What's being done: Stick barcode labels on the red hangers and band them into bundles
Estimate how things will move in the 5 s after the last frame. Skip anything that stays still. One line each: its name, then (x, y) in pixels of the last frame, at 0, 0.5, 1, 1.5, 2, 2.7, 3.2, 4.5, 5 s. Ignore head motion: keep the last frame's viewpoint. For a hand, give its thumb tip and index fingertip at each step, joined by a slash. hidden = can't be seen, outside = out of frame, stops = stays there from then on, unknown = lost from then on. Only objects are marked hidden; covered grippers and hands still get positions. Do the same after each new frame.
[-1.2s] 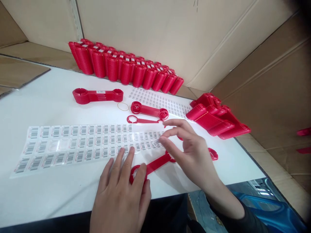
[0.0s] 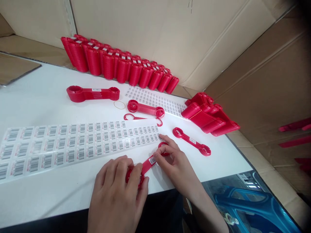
red double-ring hanger: (148, 164) (148, 164) (149, 163) (150, 166) (196, 137) (190, 137) (194, 140) stops
red double-ring hanger: hidden hidden hidden hidden (161, 161) (161, 163) (163, 165) (155, 157) (154, 160)
white barcode label: (153, 160) (152, 161) (151, 161) (156, 164) hidden hidden (196, 141) stops
white barcode label: hidden hidden hidden hidden hidden hidden hidden (166, 152) (158, 156)
left hand: (141, 176)/(140, 166) (140, 175)/(140, 165) (141, 177)/(140, 167) (141, 177)/(142, 160) (142, 177)/(140, 161) (141, 176)/(140, 163) (142, 177)/(143, 161) (144, 176)/(138, 169) (143, 176)/(139, 169)
right hand: (155, 154)/(155, 159) (155, 154)/(155, 159) (154, 153)/(162, 140) (154, 172)/(148, 162) (197, 140)/(195, 137) (180, 133)/(177, 127) (127, 125)/(124, 124) (169, 146)/(170, 153) (160, 148)/(160, 154)

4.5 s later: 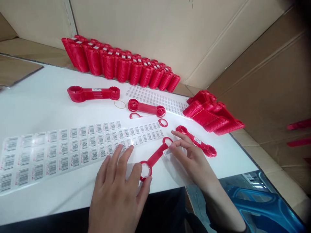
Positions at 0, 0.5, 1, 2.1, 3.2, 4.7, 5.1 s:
red double-ring hanger: (155, 157) (154, 159) (154, 160) (154, 159) (197, 132) (82, 78) (88, 88)
small stack of labeled red hangers: (195, 141) (195, 141) (195, 141) (195, 141) (199, 137) (79, 79) (84, 89)
small stack of unlabeled red hangers: (147, 109) (147, 109) (147, 109) (147, 109) (158, 110) (132, 104) (132, 104)
white barcode label: (167, 152) (158, 155) (157, 156) (157, 155) hidden (90, 77) (92, 86)
left hand: (144, 176)/(138, 169) (143, 175)/(139, 169) (144, 175)/(140, 168) (143, 176)/(141, 169) (155, 110)/(152, 113) (63, 67)/(73, 71) (68, 63)/(76, 67)
right hand: (169, 145)/(170, 153) (160, 148)/(160, 154) (159, 149)/(160, 154) (159, 148)/(158, 137) (196, 131)/(195, 133) (91, 87)/(92, 87) (95, 93)/(94, 94)

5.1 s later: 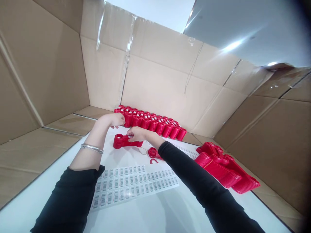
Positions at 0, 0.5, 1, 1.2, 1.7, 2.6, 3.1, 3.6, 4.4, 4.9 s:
small stack of unlabeled red hangers: (157, 154) (157, 154) (164, 155) (167, 154) stops
red double-ring hanger: (160, 163) (160, 163) (160, 163) (160, 163) (160, 163) (164, 169) (162, 153) hidden hidden hidden
left hand: (124, 126)/(125, 126) (127, 124)/(126, 126) (153, 143)/(154, 141) (156, 155)/(159, 152) (159, 150)/(157, 151) (156, 155)/(153, 153) (158, 155)/(162, 142) (161, 156)/(158, 156) (160, 153)/(163, 143) (171, 199)/(164, 195)
right hand: (130, 141)/(129, 142) (145, 137)/(140, 133) (166, 157)/(163, 158) (166, 155)/(162, 157) (168, 155)/(163, 151) (179, 176)/(176, 173) (177, 162)/(176, 160) (174, 158)/(168, 157) (173, 156)/(171, 157) (180, 156)/(180, 157)

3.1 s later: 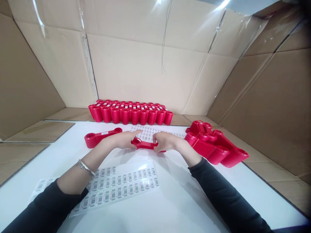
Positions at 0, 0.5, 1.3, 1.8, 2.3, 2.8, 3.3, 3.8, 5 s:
long barcode label sheet: (106, 186) (106, 186) (106, 186) (98, 188) (119, 193) (118, 191) (117, 192) (115, 192) (118, 191)
red double-ring hanger: hidden hidden hidden (152, 139) (163, 181) (152, 202) stops
white barcode label: hidden hidden hidden hidden hidden hidden hidden (137, 174) (155, 198)
left hand: (136, 147)/(143, 132) (140, 147)/(138, 148) (139, 144)/(144, 133) (139, 196)/(137, 190) (163, 223)/(164, 214) (146, 226)/(146, 206) (144, 222)/(145, 204) (145, 216)/(144, 207) (152, 228)/(155, 217)
right hand: (157, 151)/(157, 148) (157, 146)/(151, 146) (156, 145)/(155, 146) (158, 144)/(159, 145) (173, 183)/(169, 185) (149, 178)/(143, 174) (136, 165)/(134, 166) (145, 174)/(143, 175) (158, 190)/(161, 199)

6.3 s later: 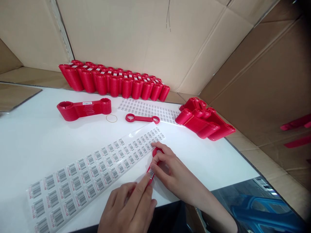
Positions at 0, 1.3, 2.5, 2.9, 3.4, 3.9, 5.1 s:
red double-ring hanger: (149, 176) (184, 145) (194, 155) stops
white barcode label: (151, 173) (184, 145) (193, 153) stops
white barcode label: hidden hidden (141, 155) (155, 175) (152, 173) stops
left hand: (146, 196)/(153, 182) (144, 201)/(144, 182) (144, 196)/(147, 187) (144, 196)/(147, 183) stops
right hand: (152, 165)/(153, 172) (185, 148)/(181, 145) (145, 153)/(143, 154) (157, 164)/(158, 172) (153, 164)/(155, 171) (153, 165)/(154, 172) (154, 185)/(146, 171)

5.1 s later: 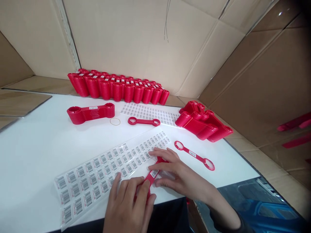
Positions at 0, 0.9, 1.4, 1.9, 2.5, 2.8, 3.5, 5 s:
red double-ring hanger: (152, 176) (194, 152) (191, 155) (185, 145) (190, 149) stops
white barcode label: (154, 173) (196, 153) (192, 155) (191, 152) (189, 148) stops
white barcode label: hidden hidden hidden hidden hidden (144, 157) (157, 167) (155, 169)
right hand: (156, 183)/(148, 170) (194, 154)/(194, 152) (192, 156)/(192, 156) (170, 139)/(167, 138) (130, 146)/(129, 149) (148, 156)/(146, 158) (159, 159)/(160, 167) (157, 162)/(157, 168)

